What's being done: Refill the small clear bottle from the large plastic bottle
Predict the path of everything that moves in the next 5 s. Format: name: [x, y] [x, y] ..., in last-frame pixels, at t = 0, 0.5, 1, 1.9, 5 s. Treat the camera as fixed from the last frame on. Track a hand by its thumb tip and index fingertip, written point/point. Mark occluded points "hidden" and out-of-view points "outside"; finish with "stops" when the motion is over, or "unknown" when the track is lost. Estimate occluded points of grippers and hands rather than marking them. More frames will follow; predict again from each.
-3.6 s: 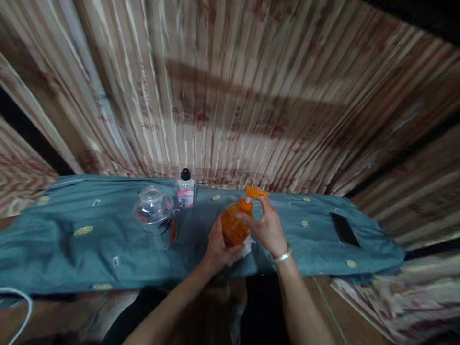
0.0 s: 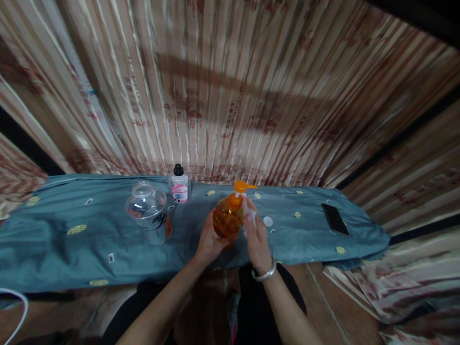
white tissue: [249, 210] [237, 214] [228, 218] [218, 195] hidden

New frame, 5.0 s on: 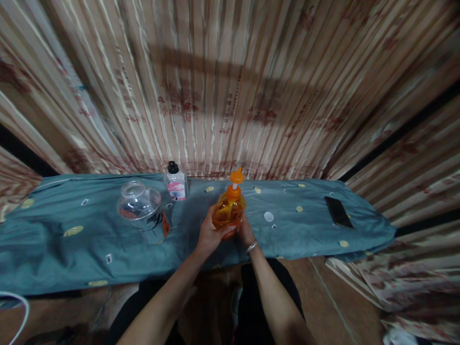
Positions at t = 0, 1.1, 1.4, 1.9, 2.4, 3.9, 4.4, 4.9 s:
orange pump soap bottle: [229, 208] [236, 217] [230, 217] [226, 213] [225, 217] stops
white tissue: hidden [234, 203] [235, 202] [237, 202] [239, 201] [211, 202] [240, 224] [240, 238]
left hand: [235, 226]/[222, 206] [236, 239]/[223, 205] [232, 234]/[222, 206] [224, 228]/[213, 207] [221, 232]/[211, 210] [233, 241]/[218, 206] unknown
right hand: [237, 210]/[231, 207] [246, 199]/[236, 202] [239, 195]/[230, 200] [236, 205]/[225, 204] [247, 192]/[229, 191] [230, 200]/[217, 201] [237, 227]/[225, 221] [215, 246]/[216, 229]

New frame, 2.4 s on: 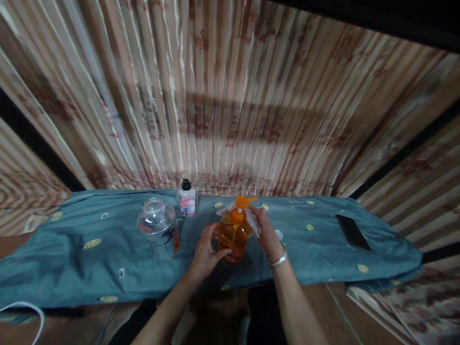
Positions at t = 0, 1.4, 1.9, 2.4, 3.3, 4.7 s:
orange pump soap bottle: [234, 233] [234, 238] [235, 237] [236, 237] [226, 229] [218, 221]
white tissue: [249, 218] [222, 218] [249, 241] [249, 256] [246, 241] [236, 258]
left hand: [230, 248]/[221, 226] [243, 259]/[227, 222] unknown
right hand: [256, 209]/[238, 207] [239, 216]/[227, 217] [246, 244]/[234, 238] [224, 264]/[225, 246] [227, 260]/[226, 241] [219, 249]/[238, 219]

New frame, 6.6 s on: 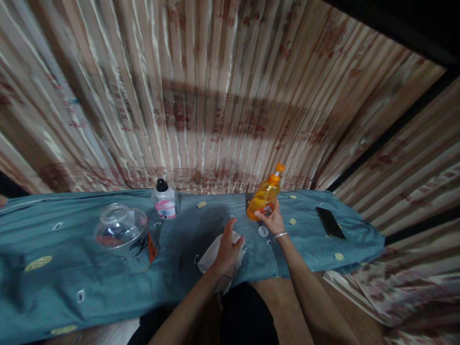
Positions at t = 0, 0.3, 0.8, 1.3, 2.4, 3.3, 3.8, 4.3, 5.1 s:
white tissue: [217, 257] [229, 259] [223, 262] [214, 263] [221, 269] stops
small clear bottle with pink label: [165, 203] [165, 203] [165, 203] [165, 203] [201, 246] [208, 246] stops
black bottle cap: [162, 185] [162, 185] [162, 185] [162, 185] [209, 215] [211, 225] stops
left hand: [241, 233]/[237, 221] [223, 247]/[219, 236] [194, 265]/[192, 254] [176, 258]/[178, 249] [209, 270]/[179, 233] [214, 262]/[200, 234] stops
right hand: [257, 212]/[273, 198] [246, 242]/[251, 226] [215, 271]/[214, 259] [201, 258]/[199, 256] [193, 239]/[208, 222] [209, 233]/[210, 221] [212, 233]/[214, 221] stops

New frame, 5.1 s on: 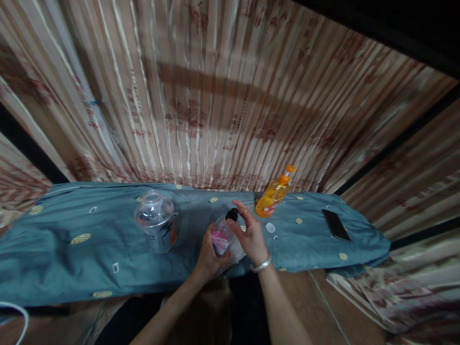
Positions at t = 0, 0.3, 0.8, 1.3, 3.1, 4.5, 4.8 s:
small clear bottle with pink label: [222, 236] [222, 236] [222, 236] [223, 235] [229, 238] [227, 252] [227, 252]
black bottle cap: [231, 215] [232, 216] [231, 215] [257, 214] [253, 226] stops
large clear plastic bottle: [157, 222] [157, 222] [157, 222] [157, 222] [158, 220] [174, 233] [173, 230]
left hand: [227, 251]/[214, 225] [227, 251]/[214, 225] [228, 251]/[214, 225] [227, 251]/[213, 225] [176, 241]/[144, 223] [177, 259]/[146, 225] [147, 255]/[161, 231]
right hand: [228, 220]/[231, 210] [228, 223]/[230, 206] [232, 221]/[229, 207] [254, 216]/[255, 214] [221, 251]/[226, 244] [166, 251]/[191, 211] [172, 241]/[196, 211]

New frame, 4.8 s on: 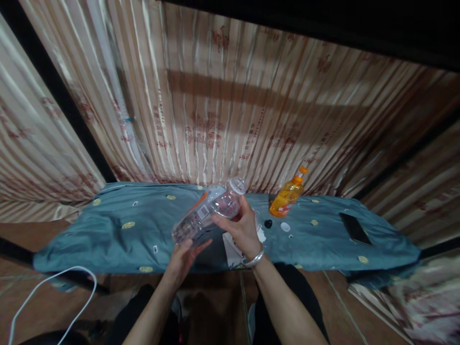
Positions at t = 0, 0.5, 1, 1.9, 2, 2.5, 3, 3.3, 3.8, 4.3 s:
small clear bottle with pink label: [254, 222] [254, 222] [249, 223] [250, 223] [249, 224] stops
large clear plastic bottle: [208, 213] [196, 208] [200, 213] [202, 222] [200, 223] [198, 224] [197, 224] stops
left hand: [187, 233]/[191, 219] [173, 221]/[183, 217] [176, 226]/[178, 222] [180, 231]/[175, 222] [180, 232]/[174, 222] [178, 232]/[171, 221] [177, 231]/[162, 217] [178, 232]/[159, 215] [177, 235]/[152, 213] [181, 234]/[151, 210]
right hand: [212, 216]/[225, 199] [247, 228]/[273, 201] [239, 237]/[246, 220] [241, 236]/[247, 220] [241, 236]/[246, 221] [239, 233]/[245, 219] [238, 235]/[248, 219] [239, 237]/[249, 219] stops

